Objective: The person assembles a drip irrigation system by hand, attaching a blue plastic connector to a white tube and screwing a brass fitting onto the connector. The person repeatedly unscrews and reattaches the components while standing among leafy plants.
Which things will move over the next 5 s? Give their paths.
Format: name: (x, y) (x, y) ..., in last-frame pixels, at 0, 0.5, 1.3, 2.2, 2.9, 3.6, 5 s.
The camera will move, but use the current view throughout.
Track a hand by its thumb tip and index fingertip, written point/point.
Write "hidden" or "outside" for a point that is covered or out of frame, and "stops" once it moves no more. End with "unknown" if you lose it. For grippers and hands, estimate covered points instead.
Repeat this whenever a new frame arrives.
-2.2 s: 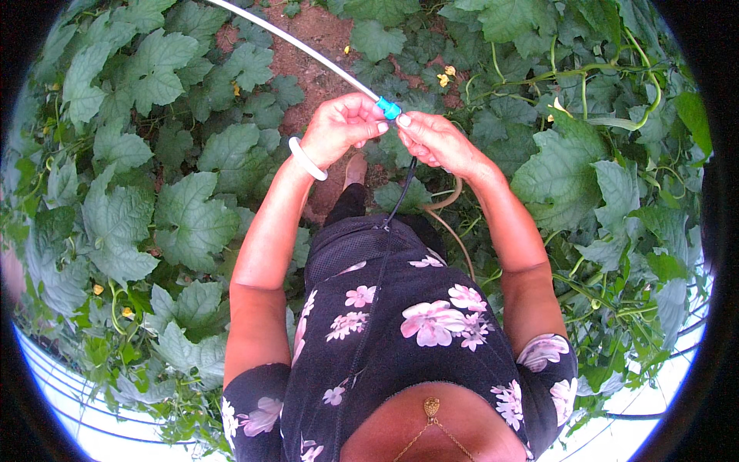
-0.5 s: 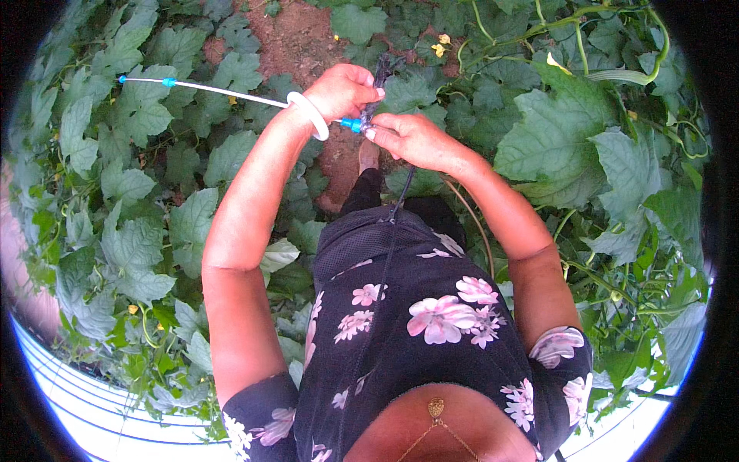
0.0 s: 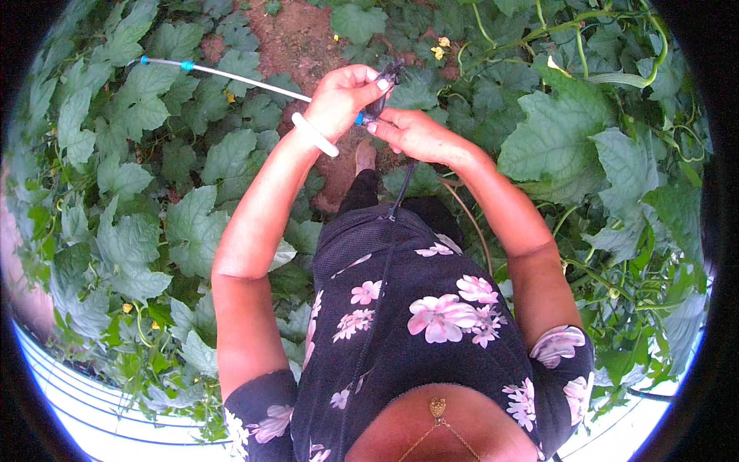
white spray tube with blue connectors: (256, 83) (303, 6) (290, 21) (262, 37) (233, 65) (246, 58) (245, 40)
brass fitting handle on a hose: (401, 132) (412, 88) (410, 100) (405, 108) (409, 136) (404, 144) (388, 126)
dark plastic sealing strip: (383, 88) (383, 89) (383, 99) (381, 103) (386, 121) (373, 118) (349, 121)
left hand: (387, 84)/(386, 91) (389, 164)/(383, 159) (386, 98)/(384, 86) (382, 111)/(383, 115) (371, 132)/(378, 125) (360, 112)/(363, 77) (326, 133)/(340, 109)
right hand: (369, 128)/(370, 127) (393, 79)/(387, 73) (389, 100)/(411, 78) (388, 112)/(405, 92) (396, 109)/(397, 120) (383, 114)/(369, 115) (375, 104)/(375, 112)

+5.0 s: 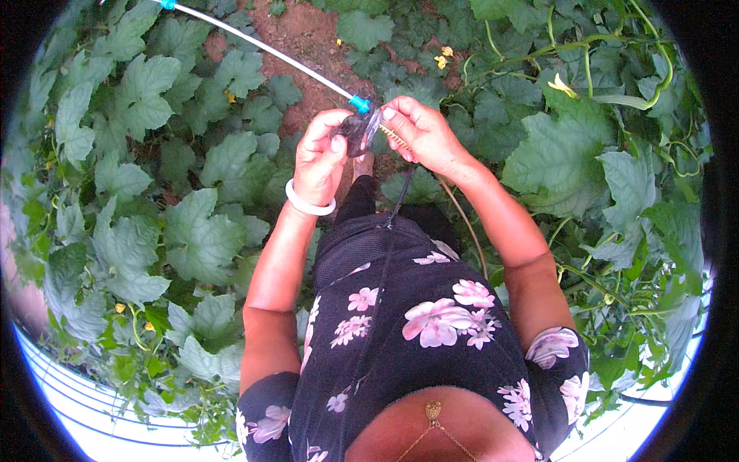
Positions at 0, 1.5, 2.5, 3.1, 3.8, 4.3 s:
white spray tube with blue connectors: (256, 42) (243, 44) (249, 20) (238, 25) (249, 17) (240, 22)
brass fitting handle on a hose: (396, 137) (393, 126) (393, 121) (384, 125) (395, 129) (381, 118)
dark plastic sealing strip: (360, 132) (380, 115) (380, 107) (381, 82) (373, 116) (368, 106)
left hand: (338, 143)/(351, 118) (304, 63)/(338, 81) (318, 47)/(341, 75) (312, 44)/(335, 76) (307, 31)/(329, 85) (310, 40)/(331, 84)
right hand: (384, 114)/(383, 122) (373, 127)/(394, 120) (371, 118)/(391, 113) (364, 120)/(382, 114) (361, 134)/(369, 130) (362, 121)/(378, 116)

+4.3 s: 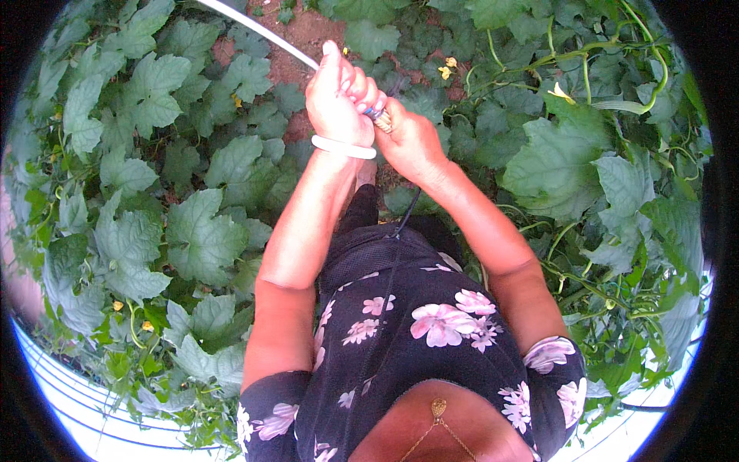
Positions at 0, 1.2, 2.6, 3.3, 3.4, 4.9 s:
white spray tube with blue connectors: (254, 24) (310, 20) (254, 60) (261, 62) (267, 63) (299, 45)
brass fitting handle on a hose: (387, 124) (398, 121) (392, 135) (390, 139) (392, 139) (400, 152)
dark plastic sealing strip: (374, 112) (383, 100) hidden (374, 130) (375, 130) (381, 132)
left hand: (321, 45)/(340, 88) (391, 104)/(383, 84) (374, 102)/(367, 98) (349, 143)/(349, 113) (358, 138)/(357, 102) (363, 116)/(383, 102)
right hand: (368, 126)/(384, 122) (375, 125)/(387, 109) (377, 136)/(393, 128) (374, 151)/(386, 144) (373, 151)/(383, 146) (388, 121)/(388, 155)

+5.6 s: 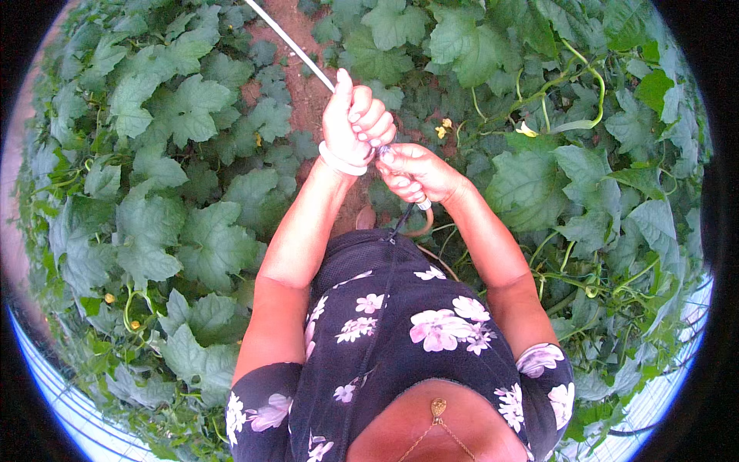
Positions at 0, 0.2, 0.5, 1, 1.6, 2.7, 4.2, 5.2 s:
white spray tube with blue connectors: (283, 36) (281, 27) (283, 14) (318, 4) (278, 40) (264, 43) (323, 85) (382, 153)
brass fitting handle on a hose: (403, 178) (393, 150) (398, 130) (411, 137) (400, 142) (413, 168) (451, 123) (402, 132)
dark plastic sealing strip: (383, 151) (383, 150) (382, 148) (381, 145) (376, 122) (380, 147) (447, 111) (377, 113)
left hand: (334, 70)/(349, 117) (343, 62)/(352, 106) (349, 48)/(359, 70) (379, 86)/(395, 73) (362, 97)/(375, 87) (295, 65)/(312, 46) (295, 76)/(298, 78) (379, 136)/(386, 147)
right hand: (385, 152)/(387, 172) (375, 149)/(381, 152) (381, 119)/(394, 117) (402, 111)/(398, 129) (373, 125)/(385, 137) (395, 156)/(403, 162) (438, 118)/(435, 118) (375, 160)/(389, 119)

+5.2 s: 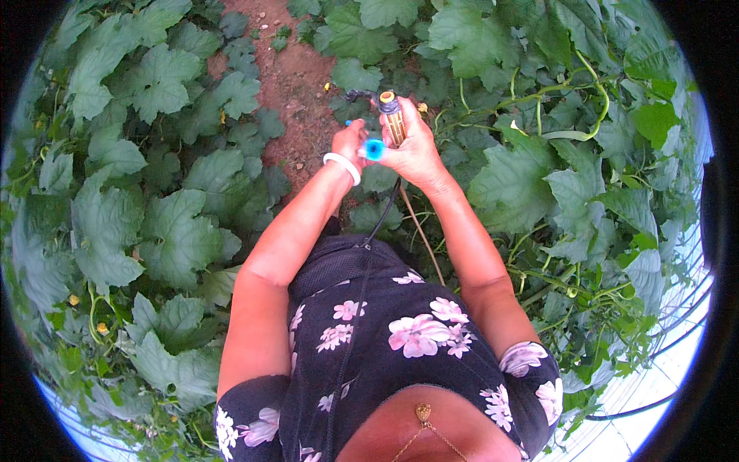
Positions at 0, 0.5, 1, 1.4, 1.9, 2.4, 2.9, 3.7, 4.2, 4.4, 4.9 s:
white spray tube with blue connectors: (364, 139) (380, 143) (362, 147) (367, 146) (378, 143) (376, 139) (353, 154) (357, 164) (369, 154) stops
brass fitting handle on a hose: (394, 120) (386, 121) (359, 121) (357, 126) (377, 121) (373, 118) (364, 124) (373, 130) stops
dark plastic sealing strip: (367, 97) (381, 115) (358, 114) (331, 117) (366, 124) (363, 117) (356, 121) (358, 121) (357, 123) stops
left hand: (358, 119)/(365, 132) (359, 123)/(361, 94) (370, 126)/(367, 111) (351, 89)/(345, 100) (311, 130)/(318, 105) (364, 121)/(358, 123) (351, 126)/(350, 126) (348, 127)/(350, 123) (348, 127)/(343, 112) (340, 124)/(341, 124) (344, 131)/(347, 134)
right hand: (362, 148)/(379, 104) (371, 132)/(381, 118) (352, 145)/(363, 123) (359, 141)/(363, 120) (373, 133)/(375, 102) (372, 140)/(378, 92) (369, 143)/(368, 106) (363, 138)/(370, 112) (366, 138)/(370, 115) stops

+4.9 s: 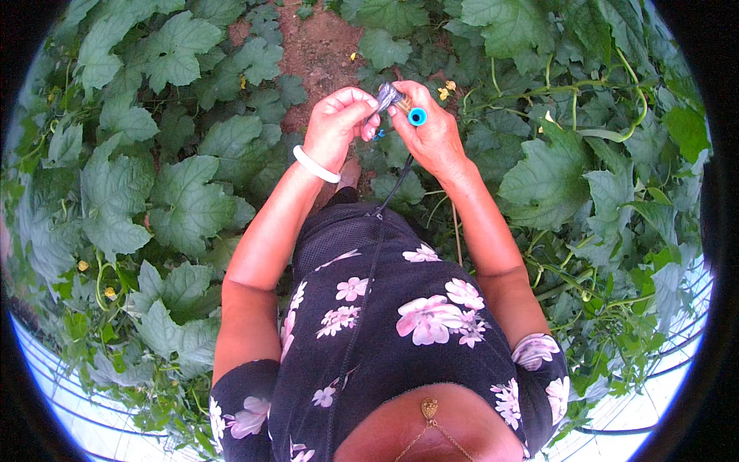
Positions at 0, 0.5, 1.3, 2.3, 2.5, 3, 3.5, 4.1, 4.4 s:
white spray tube with blue connectors: (397, 127) (390, 155) (412, 153) (415, 133) (416, 130) (418, 130) (414, 130) (416, 155) (404, 158)
brass fitting handle on a hose: (402, 104) (411, 119) (417, 118) (432, 94) (435, 91) (439, 89) (433, 88) (420, 113) (405, 117)
dark plastic sealing strip: (385, 98) (391, 112) (395, 109) (406, 96) (410, 91) (409, 88) (407, 83) (398, 100) (392, 101)
left hand: (369, 101)/(372, 104) (377, 116)/(383, 117) (373, 93)/(384, 83) (397, 106)/(402, 96) (396, 104)/(401, 87) (396, 94)/(401, 91) (390, 88)/(394, 87) (387, 89)/(393, 80) (387, 92)/(397, 76)
right hand: (392, 113)/(399, 90) (395, 129)/(398, 107) (408, 123)/(407, 115) (421, 99)/(421, 90) (423, 97)/(425, 88) (425, 94)/(430, 86) (416, 91)/(424, 87) (411, 113)/(406, 113) (396, 122)/(391, 117)

